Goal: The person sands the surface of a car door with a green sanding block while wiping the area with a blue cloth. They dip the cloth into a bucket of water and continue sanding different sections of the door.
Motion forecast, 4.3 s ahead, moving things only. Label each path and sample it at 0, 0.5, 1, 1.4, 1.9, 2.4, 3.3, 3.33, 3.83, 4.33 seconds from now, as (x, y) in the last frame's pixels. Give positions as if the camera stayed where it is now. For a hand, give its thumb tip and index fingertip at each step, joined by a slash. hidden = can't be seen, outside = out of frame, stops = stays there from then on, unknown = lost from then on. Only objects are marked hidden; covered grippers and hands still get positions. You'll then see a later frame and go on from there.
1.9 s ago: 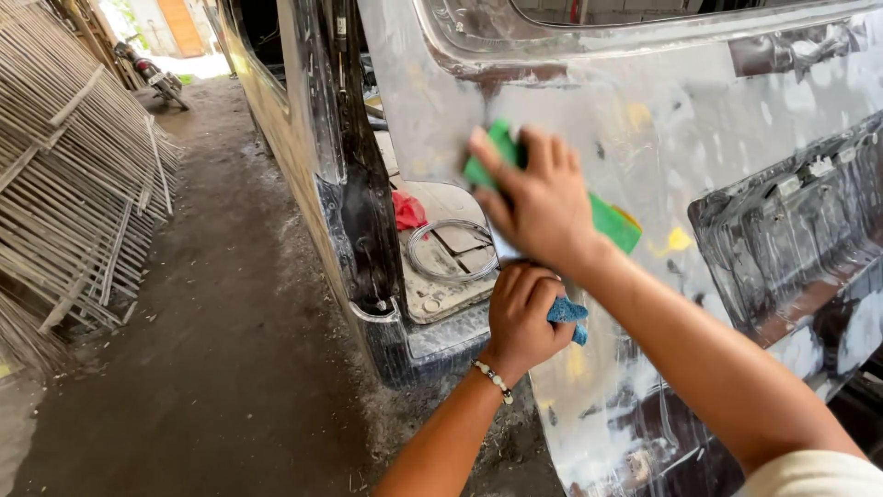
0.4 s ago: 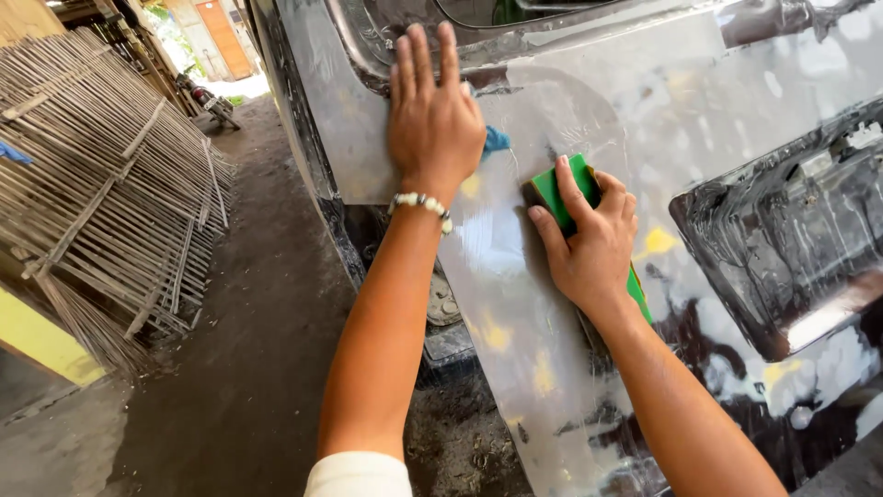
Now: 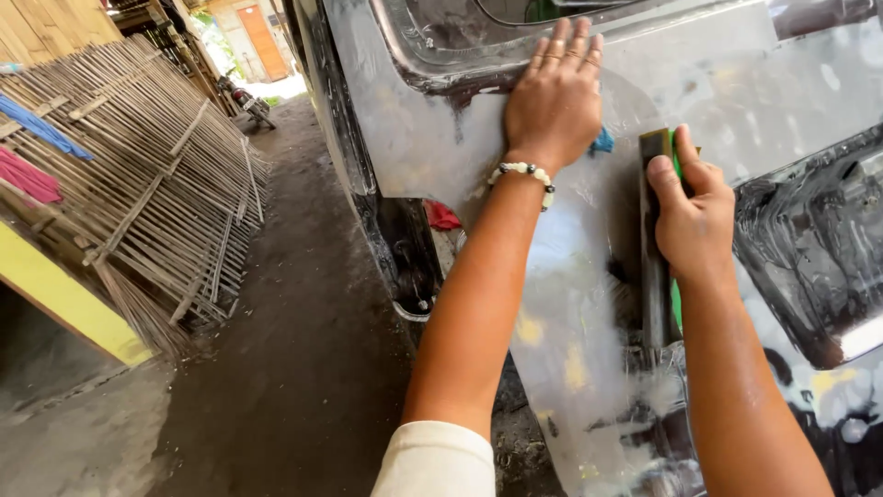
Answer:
green sanding block: (662, 237) (695, 253) (692, 256) (754, 413) outside outside outside outside outside outside
blue cloth: (602, 141) (572, 227) (643, 191) (734, 351) outside outside outside outside outside outside
gray patchy car tailgate door: (786, 138) (824, 116) (795, 134) (791, 146) (731, 168) (810, 142) (874, 173) (862, 179) outside outside
left hand: (588, 78)/(596, 31) (554, 183)/(569, 129) (625, 141)/(636, 88) (717, 372)/(729, 323) outside/(878, 458) outside outside outside outside outside
right hand: (654, 165)/(680, 131) (711, 172)/(712, 140) (708, 182)/(706, 149) (763, 340)/(774, 300) outside outside outside outside outside outside

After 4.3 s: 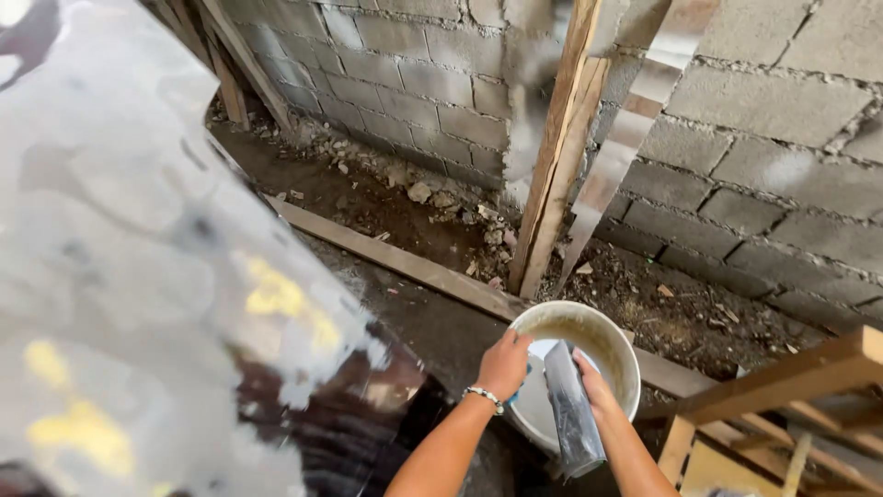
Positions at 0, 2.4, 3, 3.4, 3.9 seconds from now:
green sanding block: (571, 407) hidden (347, 380) (337, 385) (348, 387)
blue cloth: (523, 376) (351, 388) (317, 379) (336, 352) (346, 353)
left hand: (524, 350)/(528, 341) (344, 378)/(323, 380) (351, 391)/(334, 398) (328, 352)/(307, 360) (371, 362)/(352, 368)

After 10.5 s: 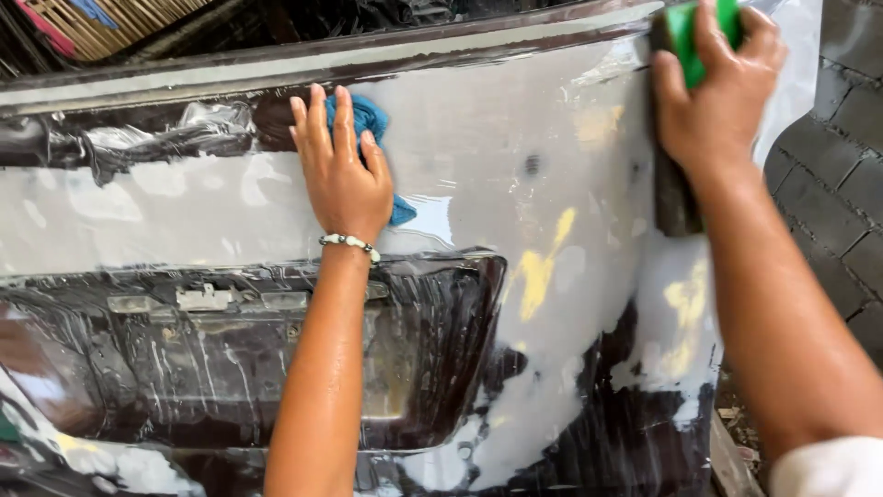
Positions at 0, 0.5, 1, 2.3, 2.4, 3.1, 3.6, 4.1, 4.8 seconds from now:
green sanding block: (695, 110) (681, 98) (689, 101) (707, 170) (688, 210) (727, 172) (751, 156) (790, 90) (761, 175)
blue cloth: (364, 131) (380, 135) (498, 107) (566, 107) (617, 98) (691, 98) (694, 110) (707, 108) (693, 124)
gray patchy car tailgate door: (241, 242) (248, 241) (271, 225) (330, 227) (342, 226) (360, 239) (402, 231) (401, 226) (404, 221)
left hand: (366, 134)/(343, 85) (380, 136)/(369, 92) (493, 108)/(492, 60) (568, 108)/(584, 60) (622, 100)/(634, 55) (695, 91)/(710, 64) (691, 130)/(726, 71) (689, 125)/(710, 81) (682, 125)/(693, 87)
right hand: (655, 81)/(687, 25) (624, 58)/(647, 14) (639, 58)/(668, 6) (682, 114)/(733, 68) (650, 167)/(696, 122) (718, 112)/(763, 69) (728, 95)/(769, 47) (768, 43)/(802, 11) (736, 116)/(775, 71)

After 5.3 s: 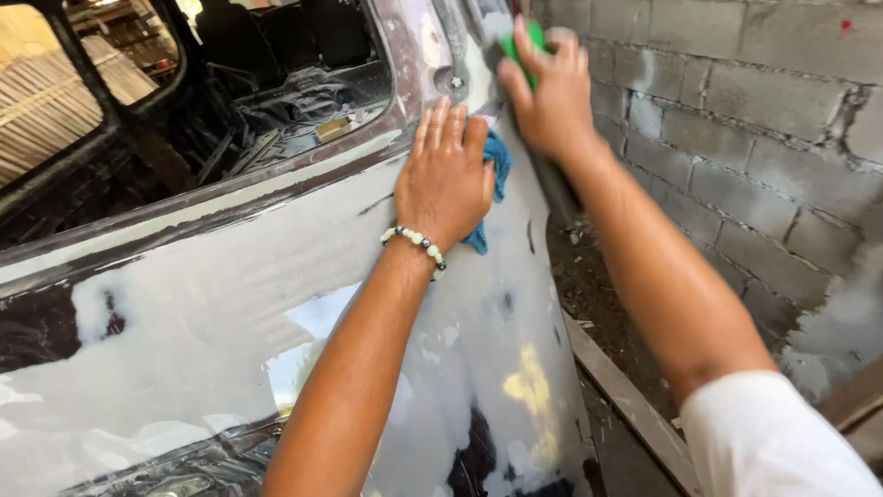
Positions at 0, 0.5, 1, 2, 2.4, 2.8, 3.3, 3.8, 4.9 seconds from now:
green sanding block: (544, 117) (521, 64) (524, 54) (565, 92) (569, 122) (568, 111) (567, 150) (563, 127) (558, 96)
blue cloth: (493, 173) (498, 120) (508, 125) (495, 152) (492, 158) (502, 169) (502, 163) (502, 156) (507, 142)
gray patchy car tailgate door: (152, 414) (180, 376) (149, 355) (159, 365) (166, 363) (163, 353) (186, 337) (199, 320) (238, 321)
left hand: (489, 161)/(476, 120) (494, 116)/(481, 81) (496, 120)/(479, 92) (487, 109)/(470, 87) (486, 107)/(468, 84) (494, 101)/(477, 77) (496, 107)/(481, 81) (497, 119)/(486, 102) (508, 122)/(490, 98)
right hand: (506, 76)/(518, 37) (486, 22)/outside (485, 8)/outside (481, 71)/(474, 17) (490, 92)/(481, 43) (493, 76)/(489, 25) (518, 118)/(515, 71) (517, 89)/(516, 42) (529, 75)/(531, 27)

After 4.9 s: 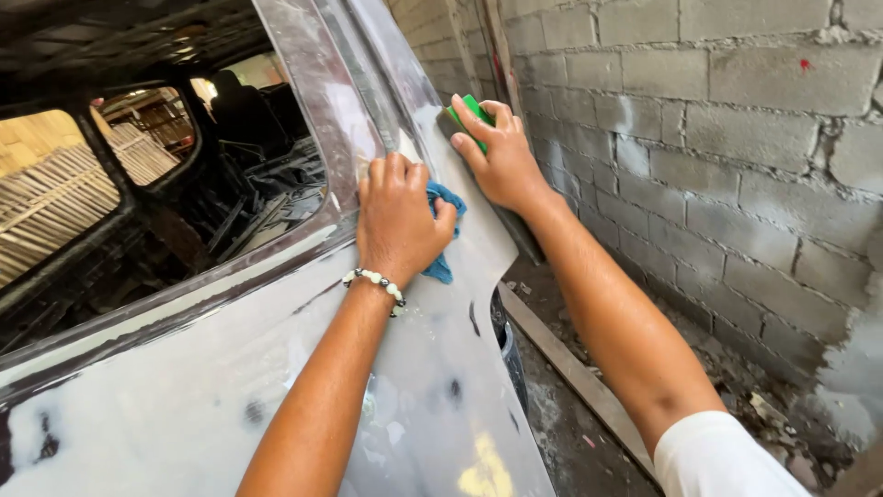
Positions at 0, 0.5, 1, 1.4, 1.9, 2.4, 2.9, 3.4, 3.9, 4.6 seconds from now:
green sanding block: (491, 173) (529, 277) (524, 266) (519, 263) (502, 200) (490, 170) (480, 172) (455, 128) (470, 145) (480, 165)
blue cloth: (443, 221) (437, 230) (445, 228) (447, 221) (449, 231) (445, 230) (441, 256) (439, 241) stops
gray patchy car tailgate door: (152, 442) (154, 445) (156, 456) (154, 453) (141, 462) (136, 464) (113, 471) (116, 476) (115, 468) (109, 476)
right hand: (461, 155)/(456, 113) (482, 240)/(481, 196) (489, 232)/(491, 191) (485, 233)/(489, 192) (475, 159)/(479, 123) (448, 145)/(447, 103) (418, 139)/(410, 97) (409, 105)/(404, 63) (408, 116)/(402, 75) (428, 131)/(423, 89)

